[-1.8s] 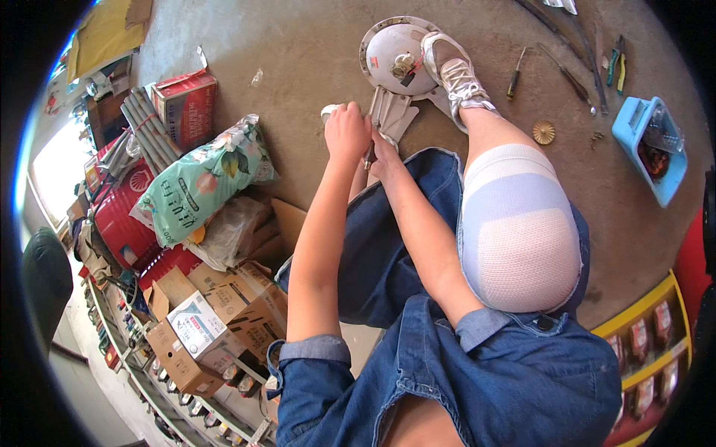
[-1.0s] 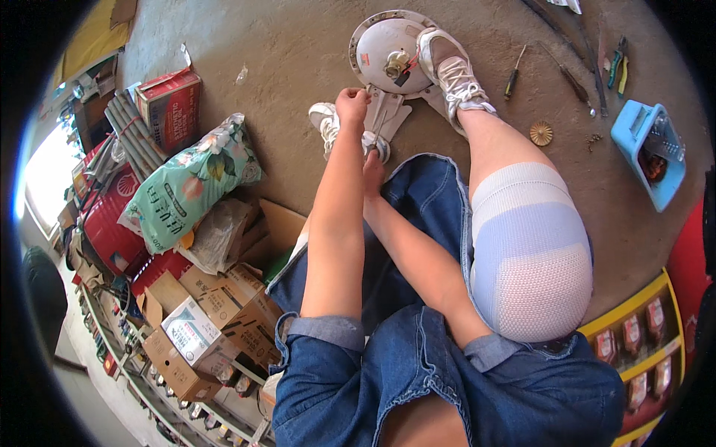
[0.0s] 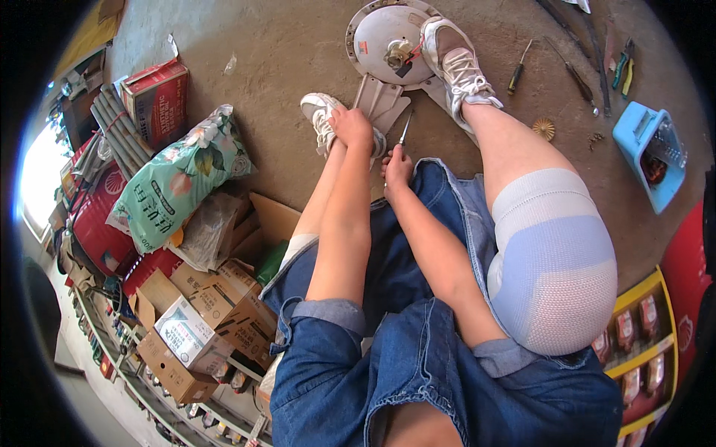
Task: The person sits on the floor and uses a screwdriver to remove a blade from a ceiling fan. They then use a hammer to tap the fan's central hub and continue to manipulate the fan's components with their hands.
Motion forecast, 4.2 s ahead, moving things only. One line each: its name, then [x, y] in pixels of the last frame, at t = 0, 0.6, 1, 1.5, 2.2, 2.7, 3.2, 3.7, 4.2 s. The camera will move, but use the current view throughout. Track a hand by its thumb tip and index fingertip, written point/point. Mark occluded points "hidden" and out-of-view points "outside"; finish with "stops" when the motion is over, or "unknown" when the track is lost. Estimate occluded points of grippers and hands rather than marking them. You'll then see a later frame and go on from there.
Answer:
dark-handled screwdriver with steel shaft: [401, 143] [399, 145] [400, 145] [400, 145] [379, 130] [374, 133] stops
left hand: [356, 117]/[354, 116] [357, 119]/[355, 119] [366, 93]/[362, 93] [363, 75]/[360, 75] [315, 108]/[326, 118] [317, 131]/[328, 125] [356, 152]/[348, 159] [361, 159]/[354, 169] unknown
right hand: [396, 143]/[389, 153] [396, 143]/[389, 153] [397, 143]/[388, 153] [396, 144]/[389, 154] [376, 133]/[366, 145] [378, 125]/[363, 135] stops

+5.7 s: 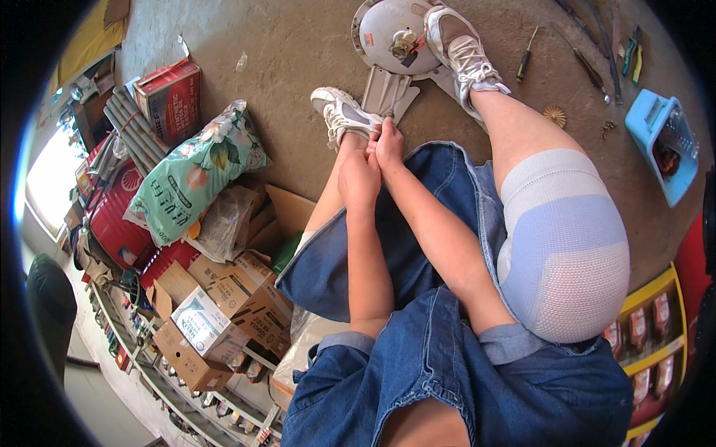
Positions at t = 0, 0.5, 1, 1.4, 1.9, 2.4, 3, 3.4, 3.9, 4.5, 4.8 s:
dark-handled screwdriver with steel shaft: [384, 123] [376, 128] [382, 120] [384, 133] [389, 103] [377, 104] [377, 101] [383, 94] [393, 92] [378, 100] [377, 97]
left hand: [373, 152]/[368, 158] [374, 146]/[362, 147] [389, 129]/[377, 143] [373, 124]/[390, 144] [389, 112]/[373, 132] [368, 107]/[365, 132] [368, 95]/[367, 113] [361, 85]/[377, 95] [399, 93]/[375, 106] [386, 105]/[367, 110] [371, 96]/[371, 101]
right hand: [390, 115]/[375, 127] [382, 109]/[370, 119] [389, 99]/[375, 107] [379, 99]/[376, 113] [393, 86]/[387, 95] [383, 81]/[369, 97] [380, 82]/[360, 91] [383, 76]/[364, 82] [390, 76]/[367, 81] [381, 78]/[361, 85] [382, 81]/[362, 86]

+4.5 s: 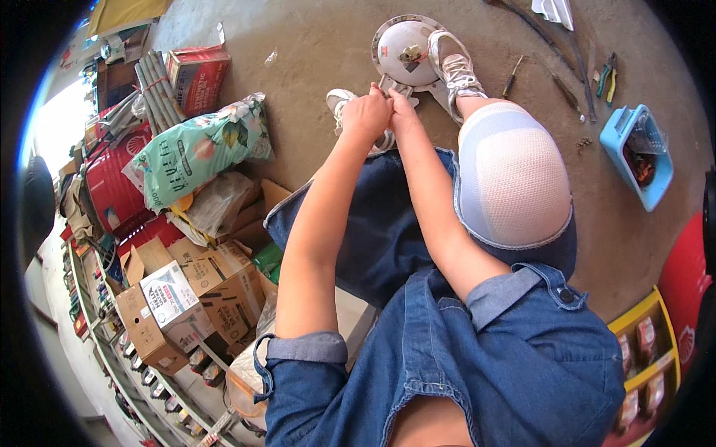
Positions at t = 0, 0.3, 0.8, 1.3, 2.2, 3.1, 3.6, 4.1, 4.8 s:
dark-handled screwdriver with steel shaft: [388, 98] [387, 97] [410, 87] [390, 95] [387, 100] [403, 95] [397, 103] [393, 96] [390, 98]
left hand: [395, 98]/[378, 102] [383, 93]/[382, 100] [387, 103]/[376, 106] [398, 98]/[378, 109] [381, 92]/[369, 110] [407, 94]/[390, 104] [397, 108]/[389, 115] [395, 101]/[378, 108] [387, 94]/[374, 110]
right hand: [394, 84]/[376, 85] [394, 86]/[377, 86] [394, 82]/[387, 95] [395, 82]/[384, 88] [391, 85]/[377, 90] [404, 82]/[392, 88] [404, 92]/[384, 94] [398, 85]/[383, 92] [398, 85]/[381, 88]

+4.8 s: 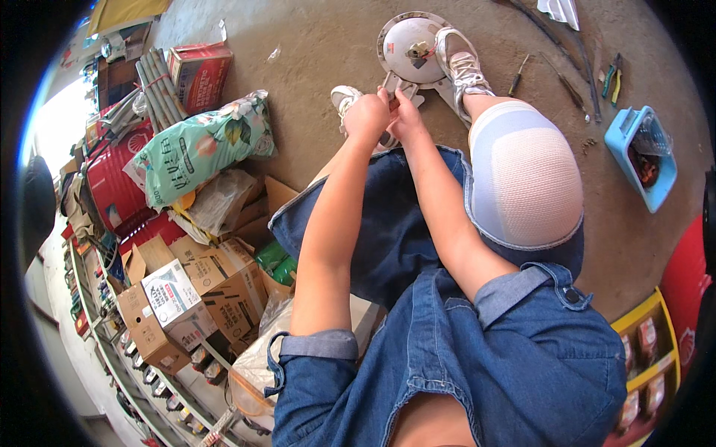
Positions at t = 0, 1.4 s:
left hand: [390, 94]/[377, 110] [402, 98]/[389, 103]

